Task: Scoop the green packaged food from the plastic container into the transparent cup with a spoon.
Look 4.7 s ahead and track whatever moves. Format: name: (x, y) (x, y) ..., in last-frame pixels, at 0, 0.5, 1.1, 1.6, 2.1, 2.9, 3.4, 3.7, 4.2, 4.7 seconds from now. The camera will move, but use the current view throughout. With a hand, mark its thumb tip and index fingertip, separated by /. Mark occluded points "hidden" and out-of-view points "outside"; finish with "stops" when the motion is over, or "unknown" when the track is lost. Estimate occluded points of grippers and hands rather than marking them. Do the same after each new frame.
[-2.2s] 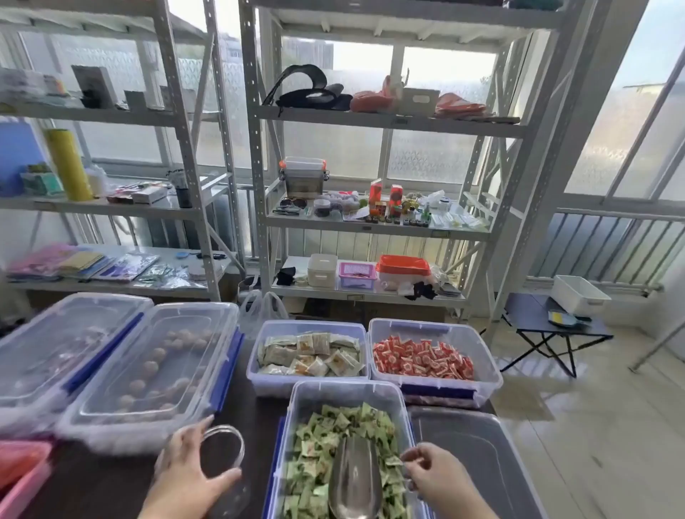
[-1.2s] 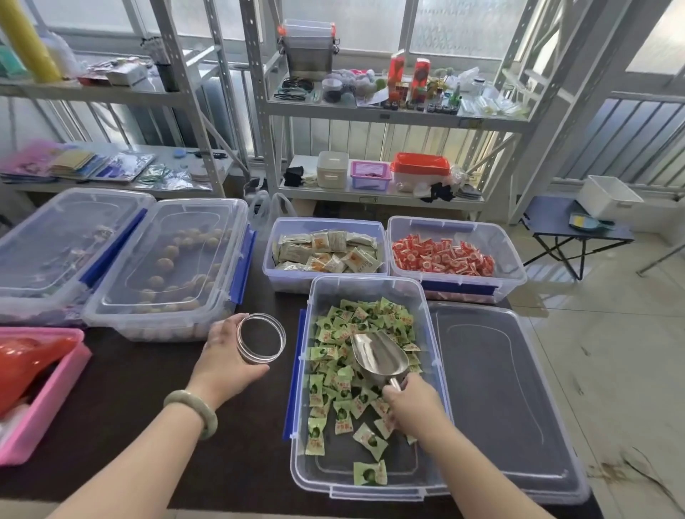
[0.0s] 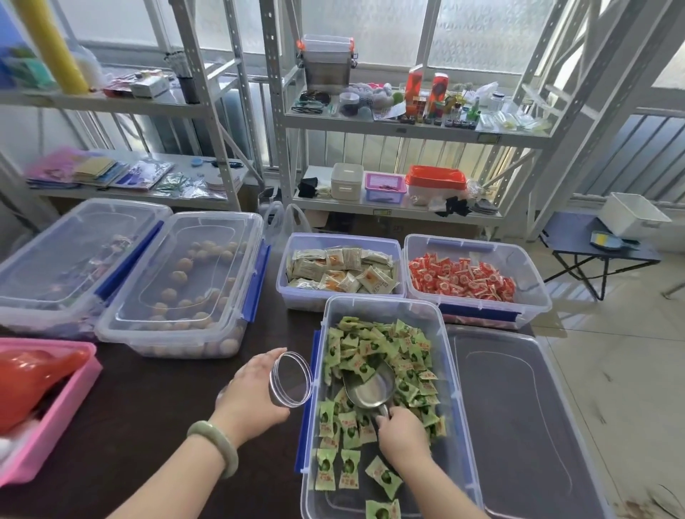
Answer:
transparent plastic cup: (285, 382) (282, 359) (303, 353) (299, 364) (287, 365) (292, 367) (297, 361) (297, 359) (298, 346) (301, 342)
metal scoop: (370, 387) (382, 390) (377, 367) (341, 363) (331, 357) (394, 409) (383, 367) (380, 369) (393, 380) (392, 347)
bunch of green food packets: (362, 361) (367, 367) (347, 353) (316, 367) (279, 377) (285, 377) (292, 368) (291, 366) (291, 353) (295, 350)
left hand: (289, 406)/(285, 346) (289, 386)/(279, 324) (314, 378)/(299, 311) (311, 391)/(304, 322) (301, 394)/(303, 335) (302, 390)/(306, 346) (307, 386)/(306, 325) (308, 379)/(308, 324) (309, 365)/(318, 313) (312, 363)/(323, 305)
right hand: (381, 413)/(380, 426) (395, 427)/(391, 442) (419, 388)/(413, 402) (390, 348)/(402, 362) (391, 351)/(406, 366) (418, 422)/(420, 431) (401, 392)/(400, 404) (391, 392)/(388, 406) (413, 408)/(405, 426) (433, 375)/(419, 379)

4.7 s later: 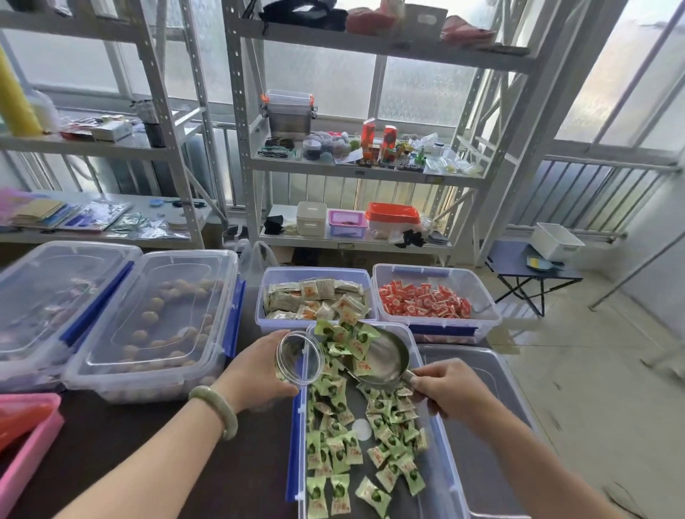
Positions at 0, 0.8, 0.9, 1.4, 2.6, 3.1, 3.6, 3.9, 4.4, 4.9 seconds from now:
metal scoop: (377, 358) (338, 346) (336, 345) (341, 339) (363, 402) (349, 387) (363, 385) (370, 377) (345, 356) (323, 350)
left hand: (305, 381)/(311, 327) (305, 387)/(308, 332) (304, 387)/(307, 330) (305, 389)/(303, 331) (302, 389)/(299, 335) (304, 384)/(299, 331) (300, 385)/(302, 333) (301, 384)/(296, 329) (303, 390)/(293, 324) (296, 397)/(287, 333)
right hand: (413, 381)/(401, 385) (375, 336)/(384, 350) (376, 331)/(380, 347) (382, 326)/(393, 341) (388, 417)/(394, 422) (362, 409)/(361, 425) (384, 415)/(381, 433) (396, 408)/(386, 418) (385, 356)/(384, 367) (367, 340)/(375, 347)

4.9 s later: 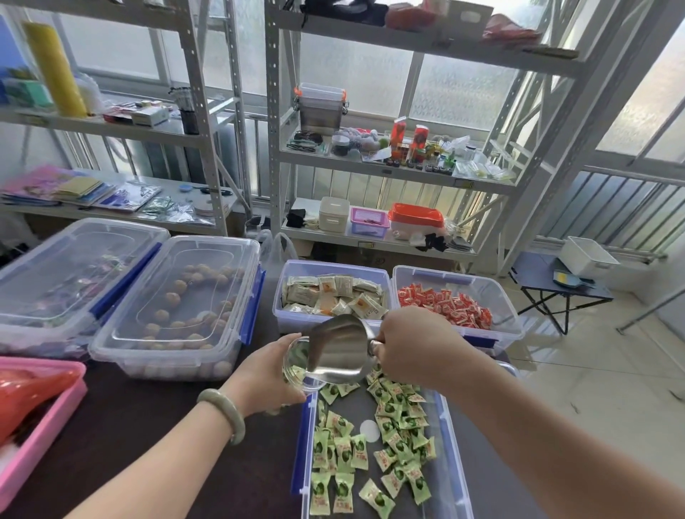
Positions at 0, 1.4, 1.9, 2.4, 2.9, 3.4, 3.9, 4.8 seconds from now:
metal scoop: (340, 349) (355, 382) (360, 385) (389, 378) (367, 362) (341, 358) (356, 349) (380, 403)
right hand: (386, 343)/(393, 351) (376, 403)/(371, 415) (380, 416)/(370, 413) (412, 411)/(402, 416) (407, 372)/(399, 381) (379, 345)/(392, 359) (397, 339)/(407, 350) (406, 406)/(407, 410)

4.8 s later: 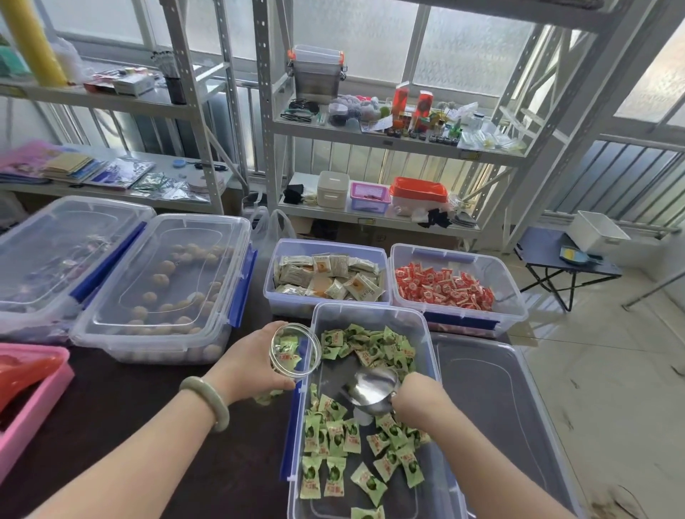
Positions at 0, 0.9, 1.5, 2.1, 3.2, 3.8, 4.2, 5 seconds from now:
transparent plastic cup: (289, 356) (292, 351) (290, 350) (289, 346) (286, 363) (282, 367) stops
metal scoop: (372, 390) (353, 357) (349, 355) (355, 359) (328, 346) (340, 333) (392, 382) (361, 432)
left hand: (301, 380)/(295, 317) (302, 373)/(296, 311) (302, 373)/(293, 313) (301, 368)/(290, 309) (302, 387)/(302, 332) (297, 390)/(291, 326) stops
right hand: (399, 394)/(400, 397) (379, 372)/(379, 385) (363, 391)/(361, 387) (375, 397)/(369, 391) (369, 330)/(382, 337) (379, 322)/(388, 328) (426, 376)/(439, 384) (393, 443)/(403, 456)

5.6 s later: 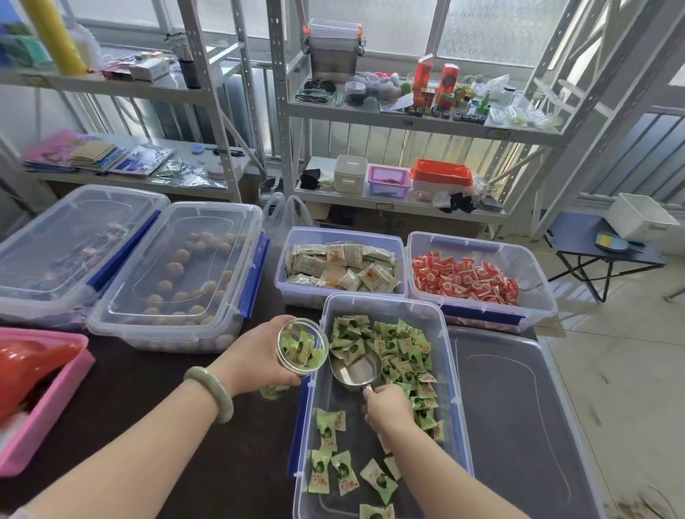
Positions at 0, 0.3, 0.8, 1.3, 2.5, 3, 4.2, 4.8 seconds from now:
metal scoop: (356, 365) (355, 357) (358, 362) (371, 346) (331, 315) (347, 308) (369, 377) (356, 359)
bunch of green food packets: (299, 350) (301, 345) (299, 346) (292, 341) (285, 344) (286, 347) (288, 344) (295, 340)
left hand: (307, 380)/(306, 317) (309, 371)/(306, 309) (307, 372)/(303, 309) (300, 370)/(295, 304) (296, 380)/(285, 317) (298, 382)/(284, 316) (302, 370)/(283, 310) (308, 365)/(295, 308)
right hand: (364, 392)/(364, 409) (362, 389)/(356, 398) (368, 393)/(362, 394) (396, 380)/(388, 377) (368, 290)/(368, 290) (385, 292)/(388, 291) (396, 387)/(410, 392) (367, 391)/(365, 394)

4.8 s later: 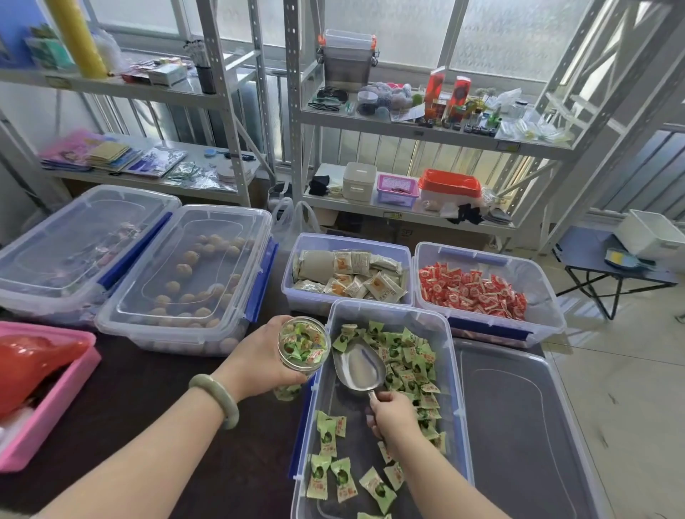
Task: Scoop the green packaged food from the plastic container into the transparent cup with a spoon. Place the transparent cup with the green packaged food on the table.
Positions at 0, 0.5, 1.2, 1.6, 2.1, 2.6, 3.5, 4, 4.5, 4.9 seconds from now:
transparent plastic cup: (300, 352) (298, 354) (293, 351) (292, 354) (284, 362) (279, 362) (273, 353) (280, 341) (275, 343) (275, 343)
metal scoop: (361, 368) (360, 360) (363, 358) (370, 337) (333, 329) (327, 321) (373, 372) (367, 367) stops
bunch of green food packets: (301, 347) (300, 349) (294, 344) (292, 348) (283, 357) (276, 358) (271, 347) (278, 334) stops
left hand: (313, 373)/(302, 315) (312, 377)/(302, 317) (306, 376)/(299, 315) (310, 374)/(304, 314) (306, 386)/(296, 323) (299, 380)/(284, 317) (293, 368)/(260, 326) (295, 355)/(259, 319) (282, 337)/(251, 307) (299, 328)/(296, 303)
right hand: (370, 401)/(369, 404) (363, 392)/(364, 393) (374, 399)/(370, 393) (410, 370)/(403, 367) (384, 327)/(373, 326) (378, 325)/(368, 329) (379, 419)/(381, 401) (360, 414)/(373, 403) (373, 409)/(387, 399) (415, 398)/(419, 381)

